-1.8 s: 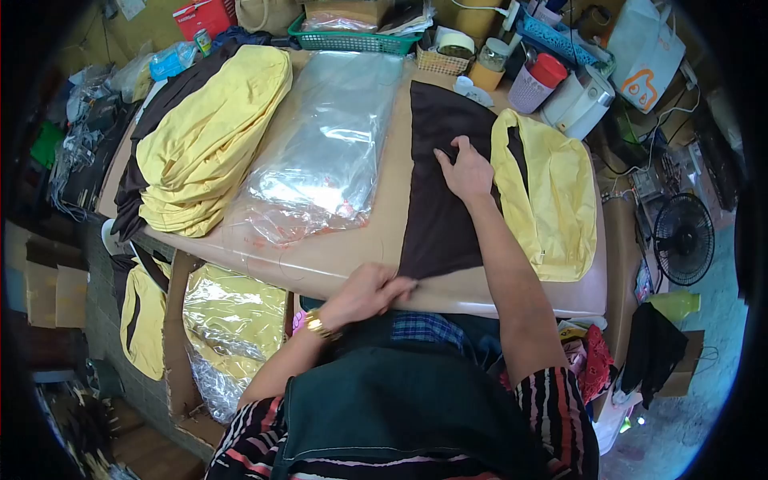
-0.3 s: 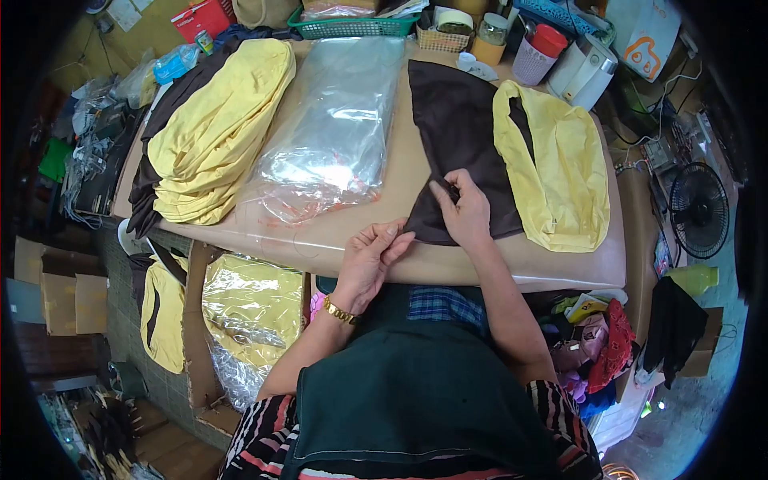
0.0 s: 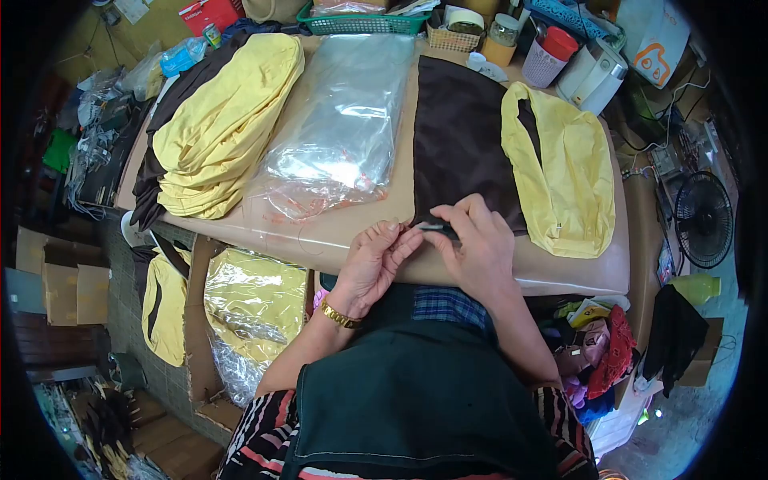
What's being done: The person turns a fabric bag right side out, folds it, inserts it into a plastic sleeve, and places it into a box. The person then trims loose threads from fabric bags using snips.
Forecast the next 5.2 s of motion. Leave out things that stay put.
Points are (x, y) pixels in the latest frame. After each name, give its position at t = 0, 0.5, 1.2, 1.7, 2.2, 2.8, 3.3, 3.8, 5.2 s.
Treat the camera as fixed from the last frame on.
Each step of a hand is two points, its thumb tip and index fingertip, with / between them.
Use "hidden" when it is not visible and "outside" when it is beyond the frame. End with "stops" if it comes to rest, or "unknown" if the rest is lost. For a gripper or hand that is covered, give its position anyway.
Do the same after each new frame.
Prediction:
yellow fabric bag with dark brown lining: (509, 162) (514, 162) (510, 170) (479, 189) (512, 173) (457, 203) (454, 209) (406, 3) (449, 170)
black thread snips: (437, 227) (423, 235) (417, 241) (415, 245) (510, 188) (500, 113) (516, 102) stops
left hand: (390, 223)/(401, 225) (398, 229)/(412, 230) (383, 278)/(381, 265) (331, 234)/(320, 218) (330, 294)/(325, 293) (325, 235)/(344, 226) (335, 230)/(354, 226) unknown
right hand: (436, 234)/(445, 214) (428, 242)/(443, 239) (442, 251)/(446, 232) (415, 248)/(421, 227) (490, 183)/(483, 189) (479, 120)/(488, 102) (442, 107)/(458, 98) (677, 71)/(668, 55) (532, 224)/(528, 226)

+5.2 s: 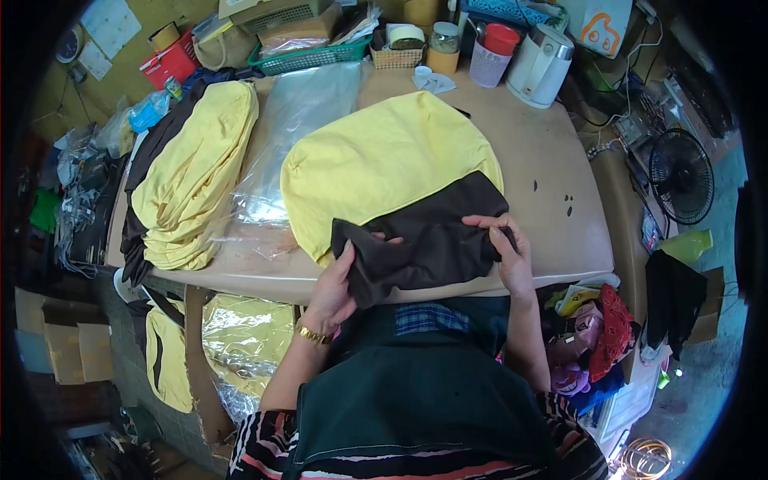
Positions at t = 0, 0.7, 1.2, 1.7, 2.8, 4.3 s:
yellow fabric bag with dark brown lining: (398, 192) (390, 190) (390, 187) (405, 187) (413, 173) (400, 210)
left hand: (348, 240)/(382, 235) (346, 250)/(379, 247) (398, 215)/(393, 205) (397, 198)/(391, 192) (386, 244)/(354, 197) (416, 257)/(420, 245)
right hand: (491, 228)/(487, 230) (487, 250)/(491, 244) (444, 287)/(439, 273) (451, 294)/(452, 272) (467, 189)/(463, 153) (405, 300)/(406, 283)

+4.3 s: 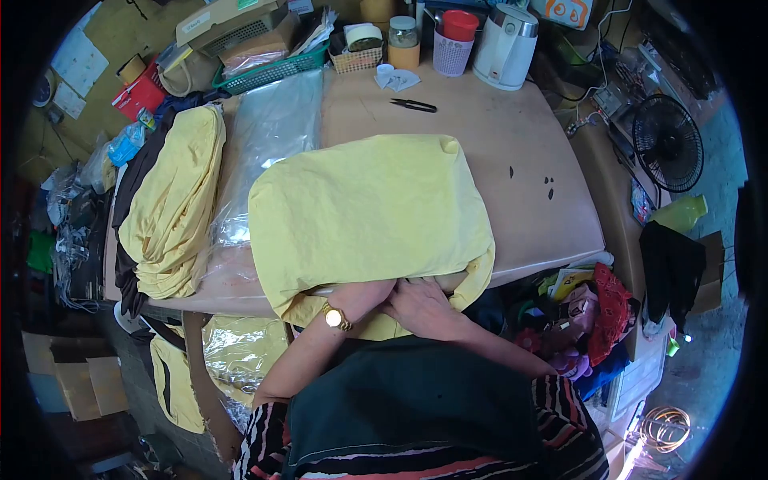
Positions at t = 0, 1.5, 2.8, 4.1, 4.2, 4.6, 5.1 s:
yellow fabric bag with dark brown lining: (370, 216) (382, 185) (403, 204) (398, 156) (403, 158) (409, 180) (400, 188)
left hand: (390, 262)/(393, 250) (351, 282)/(338, 284) (329, 287)/(321, 288) (335, 217)/(321, 205) (355, 213)/(341, 199) (330, 257)/(334, 223) (337, 278)/(342, 244)
right hand: (385, 305)/(386, 287) (374, 282)/(376, 267) (524, 218)/(528, 219) (395, 259)/(399, 241) (387, 277)/(387, 261) (460, 238)/(461, 187) (463, 240)/(456, 188)

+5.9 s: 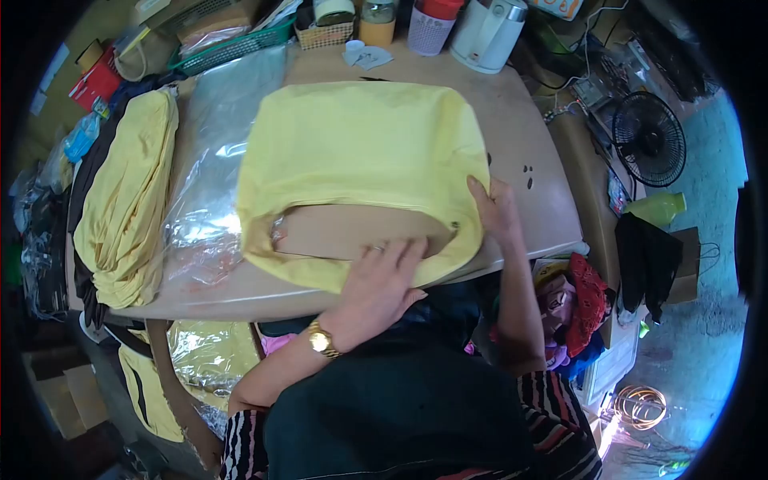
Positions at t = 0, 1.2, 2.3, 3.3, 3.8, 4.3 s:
yellow fabric bag with dark brown lining: (364, 162) (362, 159) (375, 153) (379, 142) (382, 140) (387, 131)
left hand: (413, 280)/(424, 244) (408, 292)/(395, 255) (408, 225)/(398, 219) (399, 207)/(387, 208) (403, 229)/(383, 222) (428, 213)/(399, 206)
right hand: (467, 181)/(467, 184) (465, 175)/(453, 174) (426, 240)/(439, 247) (447, 211)/(438, 224) (413, 221)/(404, 205) (415, 199)/(412, 190)

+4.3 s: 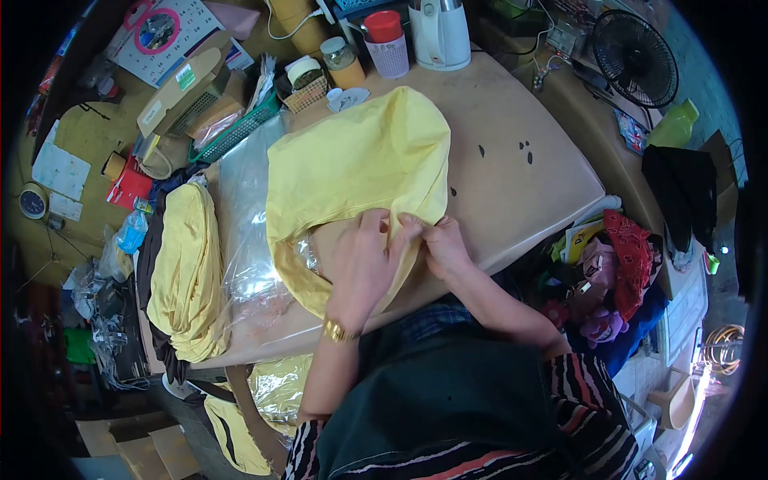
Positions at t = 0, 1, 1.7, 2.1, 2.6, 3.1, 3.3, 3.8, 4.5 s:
yellow fabric bag with dark brown lining: (358, 168) (351, 174) (352, 187) (358, 208) (347, 185) (361, 184) (369, 175) stops
left hand: (405, 224)/(383, 226) (397, 224)/(377, 237) (379, 240)/(364, 249) (391, 301)/(376, 308) (408, 240)/(396, 249) (386, 299)/(373, 291) (401, 278)/(382, 279) (388, 278)/(373, 293) (413, 274)/(395, 279)
right hand: (406, 214)/(406, 206) (412, 216)/(404, 216) (435, 256)/(435, 267) (416, 136)/(418, 121) (393, 214)/(399, 208) (433, 139)/(441, 134) (466, 202)/(477, 197) (459, 209)/(454, 213) (438, 220)/(426, 222)

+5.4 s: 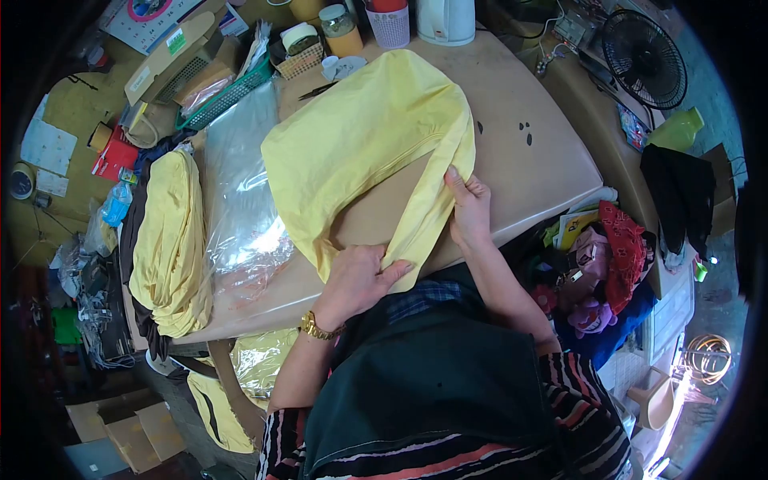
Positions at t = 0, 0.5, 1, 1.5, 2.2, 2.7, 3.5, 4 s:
yellow fabric bag with dark brown lining: (366, 142) (366, 142) (372, 142) (371, 139) (335, 128) (324, 131) (340, 136) (339, 133)
left hand: (409, 268)/(383, 269) (407, 242)/(382, 250) (432, 209)/(411, 210) (424, 177)/(421, 181) (332, 230)/(326, 228) (298, 222)/(325, 199) (317, 231)/(330, 218) (334, 236)/(346, 222)
right hand: (448, 169)/(438, 164) (423, 232)/(414, 220) (415, 244)/(408, 232) (479, 199)/(474, 195) (351, 214)/(363, 203) (350, 210)/(369, 214) (411, 219)/(419, 214) (321, 197)/(338, 197)

